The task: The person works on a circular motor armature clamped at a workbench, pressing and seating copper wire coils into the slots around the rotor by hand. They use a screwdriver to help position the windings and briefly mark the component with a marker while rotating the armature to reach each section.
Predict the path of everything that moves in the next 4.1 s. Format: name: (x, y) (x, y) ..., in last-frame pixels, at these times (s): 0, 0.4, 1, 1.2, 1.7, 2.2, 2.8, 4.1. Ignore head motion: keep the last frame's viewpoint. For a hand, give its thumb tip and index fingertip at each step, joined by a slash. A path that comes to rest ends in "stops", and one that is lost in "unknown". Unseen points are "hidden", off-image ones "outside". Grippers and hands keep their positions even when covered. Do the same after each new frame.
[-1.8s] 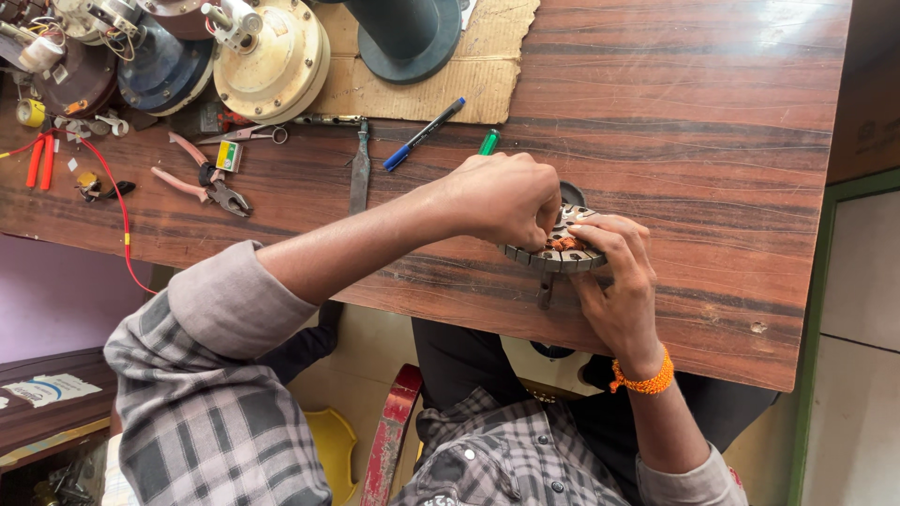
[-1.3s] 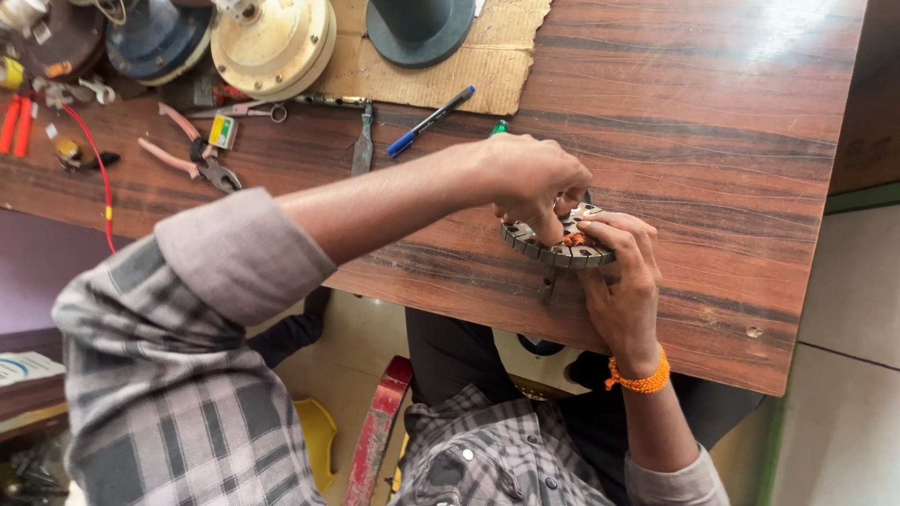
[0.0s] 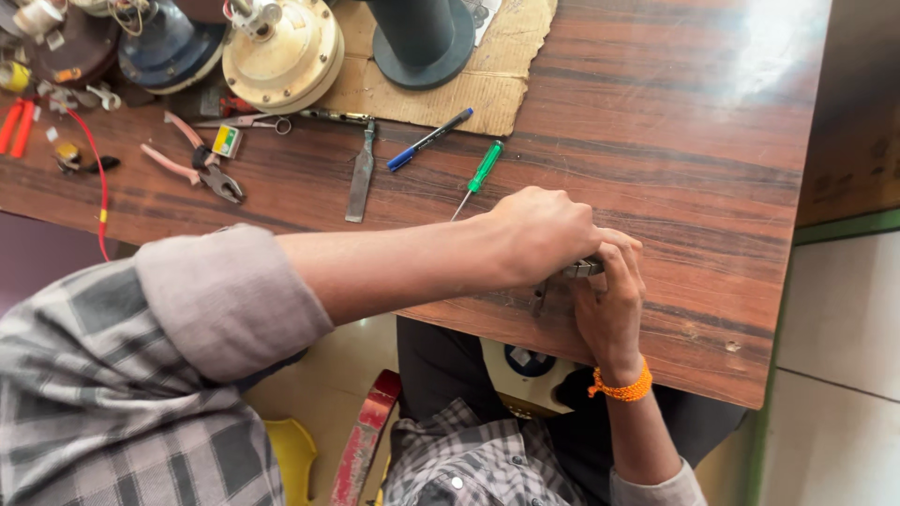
circular motor armature with copper coils: (574, 266) (552, 247) (565, 267) (575, 265) (564, 261) (576, 272) (572, 258) (554, 253)
left hand: (555, 254)/(564, 249) (545, 235)/(548, 236) (545, 248)/(559, 240) (551, 265)/(541, 254) (539, 247)/(554, 242) (551, 266)/(552, 260) (543, 283)/(538, 276) (519, 267)/(541, 242)
right hand: (579, 269)/(585, 241) (568, 261)/(572, 230) (563, 271)/(572, 246) (566, 277)/(577, 254) (566, 265)/(577, 241) (564, 272)/(575, 247) (564, 286)/(572, 259) (553, 267)/(565, 238)

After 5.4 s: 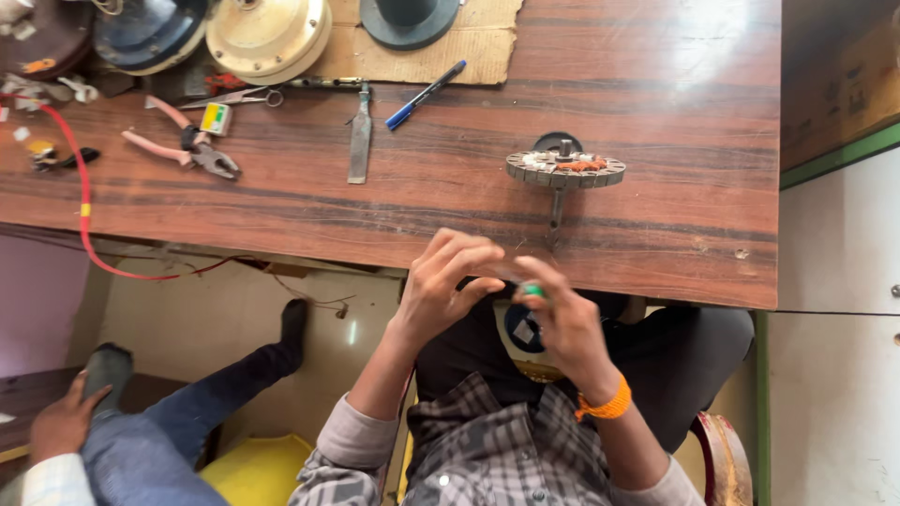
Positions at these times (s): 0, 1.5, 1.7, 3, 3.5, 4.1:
circular motor armature with copper coils: (564, 167) (584, 175) (582, 175) (578, 174) (584, 189) (593, 202)
green-handled screwdriver: (533, 291) (600, 232) (598, 228) hidden hidden hidden
left hand: (506, 279)/(496, 253) (554, 202)/(574, 163) (555, 205)/(571, 164) (560, 200)/(573, 162) (569, 220)/(580, 175) (585, 250)/(603, 205)
right hand: (526, 292)/(524, 251) (591, 243)/(593, 211) (588, 240)/(591, 204) (578, 238)/(578, 201) (586, 242)/(589, 215) (617, 273)/(615, 264)

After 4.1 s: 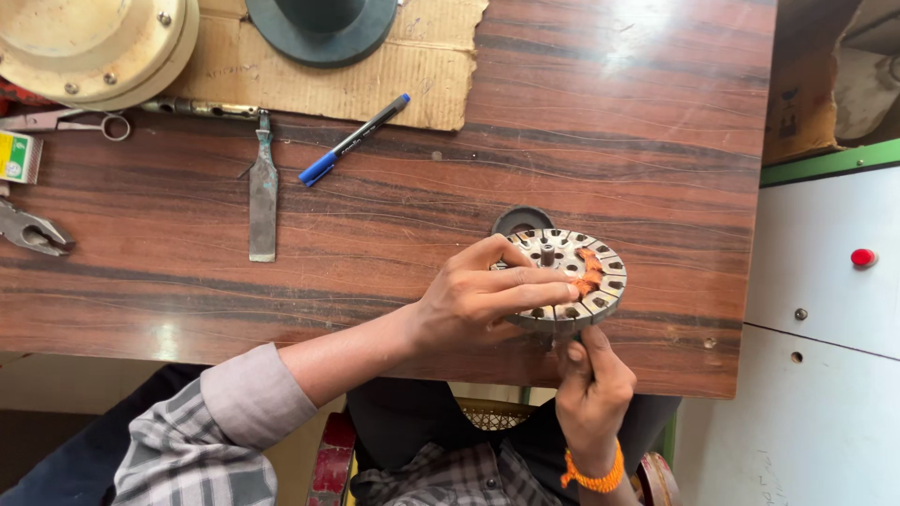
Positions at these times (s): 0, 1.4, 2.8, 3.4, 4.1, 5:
circular motor armature with copper coils: (562, 278) (562, 268) (547, 237) (541, 237) (529, 232) (553, 243)
green-handled screwdriver: hidden hidden (637, 278) (577, 280) (604, 303) (633, 302)
left hand: (549, 324)/(574, 288) (545, 306)/(574, 273) (527, 272)/(541, 225) (517, 254)/(534, 228) (500, 279)/(508, 213) (499, 275)/(510, 256)
right hand: (577, 336)/(572, 319) (585, 327)/(558, 310) (627, 269)/(642, 246) (610, 273)/(609, 262) (537, 266)/(546, 274) (631, 307)/(635, 296)

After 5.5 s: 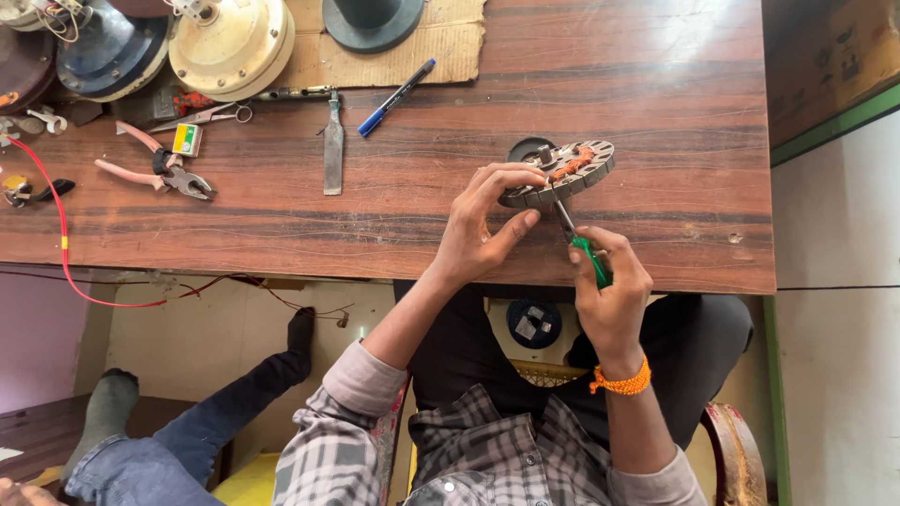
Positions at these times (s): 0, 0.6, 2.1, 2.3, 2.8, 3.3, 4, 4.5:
green-handled screwdriver: (582, 249) hidden (573, 224) (573, 229) (570, 231) (683, 227) (612, 192) (612, 192)
left hand: (539, 216)/(537, 181) (545, 220)/(536, 157) (529, 208)/(547, 157) (535, 213)/(546, 164) (528, 207)/(542, 160) (545, 218)/(552, 162) (528, 208)/(552, 171) (533, 212)/(546, 177)
right hand: (572, 246)/(582, 229) (559, 241)/(558, 211) (577, 237)/(577, 205) (581, 245)/(581, 212) (567, 236)/(569, 199) (669, 224)/(683, 194) (558, 213)/(562, 209) (562, 221)/(557, 215)

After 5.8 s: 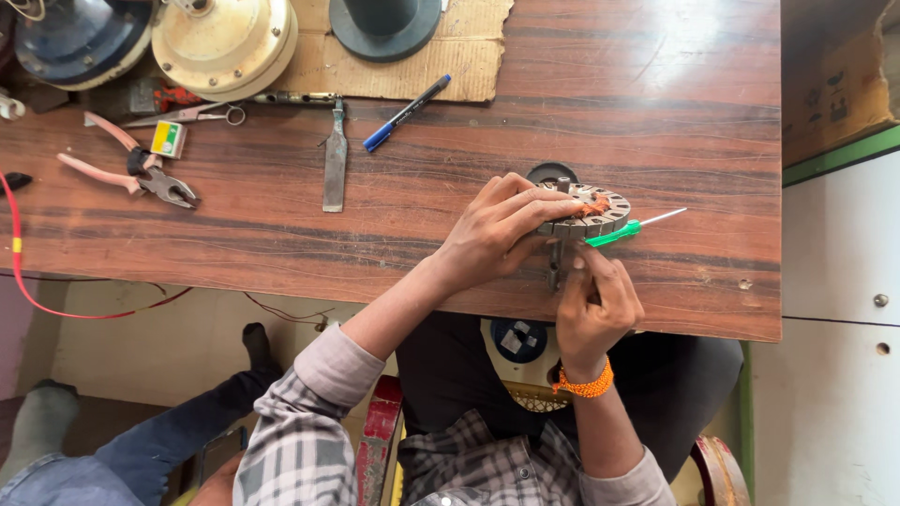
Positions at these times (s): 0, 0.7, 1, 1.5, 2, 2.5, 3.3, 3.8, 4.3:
circular motor armature with copper coils: (579, 212) (581, 209) (582, 204) (577, 201) (575, 199) (576, 200) (574, 202) (569, 201) (562, 198)
left hand: (555, 241)/(579, 202) (555, 234)/(582, 198) (552, 236)/(579, 196) (533, 226)/(573, 197) (538, 217)/(566, 179) (541, 215)/(563, 183) (538, 219)/(561, 187) (530, 230)/(559, 198) (526, 232)/(557, 224)
right hand: (584, 254)/(583, 239) (576, 250)/(573, 229) (571, 242)/(571, 220) (564, 242)/(564, 222) (562, 240)/(562, 215) (565, 239)/(564, 212) (559, 241)/(560, 218) (554, 247)/(559, 225) (557, 248)/(561, 227)

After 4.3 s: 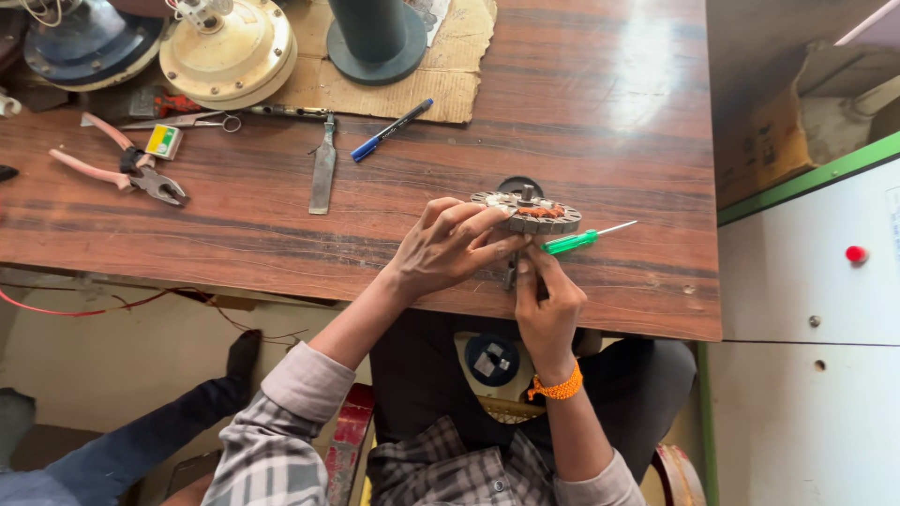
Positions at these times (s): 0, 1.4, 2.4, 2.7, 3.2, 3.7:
circular motor armature with copper coils: (529, 214) (523, 204) (541, 206) (546, 215) (548, 215) (538, 213)
left hand: (497, 245)/(525, 237) (527, 243)/(525, 233) (532, 228)/(527, 228) (526, 233)/(547, 197) (528, 242)/(544, 208) (520, 258)/(553, 248)
right hand: (524, 260)/(529, 241) (555, 210)/(552, 201) (594, 152)/(596, 149) (617, 163)/(616, 159) (554, 268)/(551, 260) (539, 283)/(532, 273)

